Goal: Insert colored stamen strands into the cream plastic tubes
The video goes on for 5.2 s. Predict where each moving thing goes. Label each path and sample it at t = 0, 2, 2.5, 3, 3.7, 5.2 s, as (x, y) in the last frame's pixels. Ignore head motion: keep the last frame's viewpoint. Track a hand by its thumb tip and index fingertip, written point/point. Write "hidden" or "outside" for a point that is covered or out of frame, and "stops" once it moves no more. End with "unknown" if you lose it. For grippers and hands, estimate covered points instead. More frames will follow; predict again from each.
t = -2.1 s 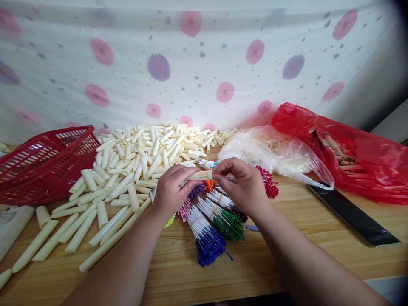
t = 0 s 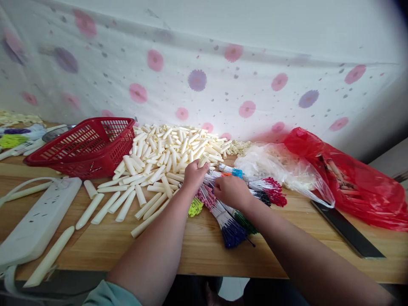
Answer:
cream slotted plastic tube: (201, 162) (226, 185) (231, 191) (230, 184) (237, 179) (206, 166)
pink-tipped stamen strand: hidden hidden (265, 190) (249, 184) hidden hidden
left hand: (210, 164)/(207, 168) (240, 186)/(233, 192) (243, 194)/(229, 197) (241, 188)/(233, 187) (239, 182)/(233, 178) (212, 170)/(211, 170)

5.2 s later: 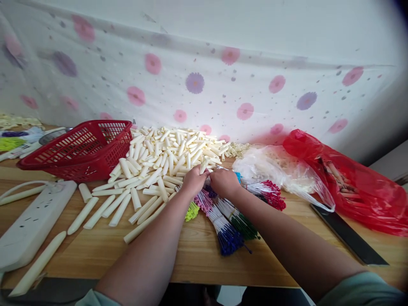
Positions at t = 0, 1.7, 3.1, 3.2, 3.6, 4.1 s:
cream slotted plastic tube: (203, 168) (223, 190) (225, 188) (227, 184) (233, 183) (230, 178)
purple-tipped stamen strand: hidden (282, 198) (245, 190) (244, 184) hidden hidden
left hand: (209, 172)/(208, 173) (233, 188)/(230, 191) (231, 189)/(228, 189) (234, 190)/(228, 183) (231, 183)/(229, 182) (229, 180)/(223, 178)
right hand: (214, 177)/(214, 180) (299, 213)/(305, 206) (248, 190)/(245, 188) (248, 186)/(246, 186) (245, 185)/(246, 189) (241, 180)/(240, 184)

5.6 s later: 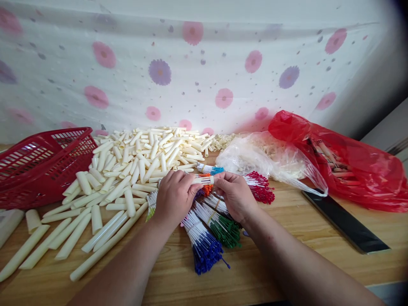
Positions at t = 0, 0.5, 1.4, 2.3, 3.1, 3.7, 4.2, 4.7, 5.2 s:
cream slotted plastic tube: (204, 179) (200, 179) (184, 171) (204, 200) (196, 186) (191, 183) (196, 197) (201, 203) (201, 187)
orange-tipped stamen strand: hidden hidden hidden hidden (207, 193) (207, 188) (261, 222) (224, 212) (211, 189)
left hand: (201, 183)/(194, 182) (197, 181)/(193, 181) (188, 175)/(182, 179) (194, 198)/(205, 192) (207, 197)/(204, 204) (208, 191)/(206, 197) (208, 192)/(208, 197) (211, 196)/(209, 204) (202, 188)/(204, 186)
right hand: (212, 179)/(215, 184) (215, 177)/(212, 180) (212, 176)/(208, 177) (201, 175)/(201, 178) (215, 189)/(211, 193) (212, 183)/(210, 182) (268, 227)/(270, 232) (233, 221)/(224, 226) (219, 190)/(211, 188)

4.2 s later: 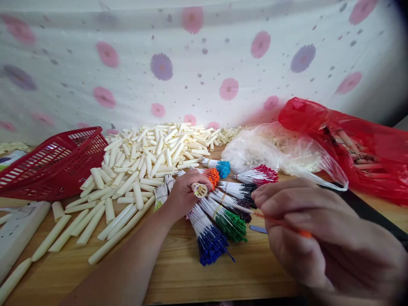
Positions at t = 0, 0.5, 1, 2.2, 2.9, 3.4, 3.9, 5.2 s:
cream slotted plastic tube: (200, 190) (205, 196) (205, 180) (209, 176) (196, 171) (206, 181) (207, 182) (198, 176)
orange-tipped stamen strand: (263, 216) (224, 204) (213, 181) hidden hidden hidden hidden hidden
left hand: (211, 185)/(211, 190) (214, 189)/(213, 197) (206, 181)/(208, 179) (206, 180)/(200, 181) (190, 174)/(191, 176) (195, 182)/(200, 183) (196, 183)/(200, 183) (209, 181)/(208, 185)
right hand: (271, 222)/(271, 226) (234, 214)/(223, 219) (221, 183)/(213, 181) (218, 175)/(219, 179) (222, 160)/(221, 163) (219, 164)/(221, 161) (220, 162)/(223, 161) (217, 175)/(213, 170)

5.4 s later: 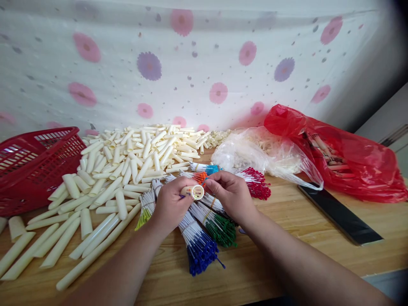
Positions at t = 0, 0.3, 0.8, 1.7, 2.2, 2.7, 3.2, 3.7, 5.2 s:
cream slotted plastic tube: (196, 192) (194, 196) (186, 195) (198, 194) (201, 188) (196, 180) (191, 178) (201, 206) (178, 178)
light blue-tipped stamen strand: (204, 182) (204, 185) (257, 214) (207, 195) hidden hidden hidden hidden hidden
left hand: (197, 189)/(198, 191) (197, 190)/(197, 191) (200, 189)/(199, 194) (207, 196)/(202, 190) (202, 192)/(200, 184) (198, 186)/(194, 178) (191, 182)/(188, 183) (195, 226)/(198, 226) (196, 192)/(193, 197)
right hand: (206, 181)/(206, 185) (206, 183)/(204, 185) (278, 225)/(289, 231) (214, 201)/(208, 203) (215, 187)/(214, 191) (210, 184)/(205, 183) (214, 227)/(213, 235) (201, 242)/(206, 245) (199, 186)/(197, 183)

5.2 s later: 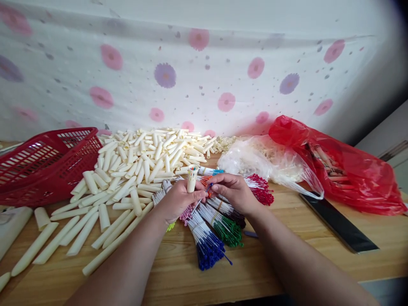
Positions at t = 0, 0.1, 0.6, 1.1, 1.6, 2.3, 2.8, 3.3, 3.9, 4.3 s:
cream slotted plastic tube: (192, 180) (192, 181) (201, 193) (202, 198) (206, 189) (209, 183) (209, 182) (207, 181) (215, 197) (222, 210)
dark blue-tipped stamen strand: (207, 191) (206, 191) (249, 217) (234, 210) (218, 192) hidden hidden hidden hidden hidden
left hand: (208, 193)/(205, 198) (208, 190)/(205, 195) (210, 193)/(206, 196) (211, 195)/(209, 199) (212, 194)/(206, 188) (207, 188)/(202, 178) (208, 186)/(201, 178) (206, 185)/(200, 178) (217, 206)/(207, 210) (211, 214)/(209, 220)
right hand: (212, 188)/(210, 186) (212, 187)/(212, 188) (264, 229)/(263, 231) (245, 219)/(241, 225) (221, 194)/(219, 193) (220, 184)/(220, 187) (219, 183)/(219, 186) (221, 183)/(219, 186) (240, 234)/(237, 233) (235, 225)/(237, 233)

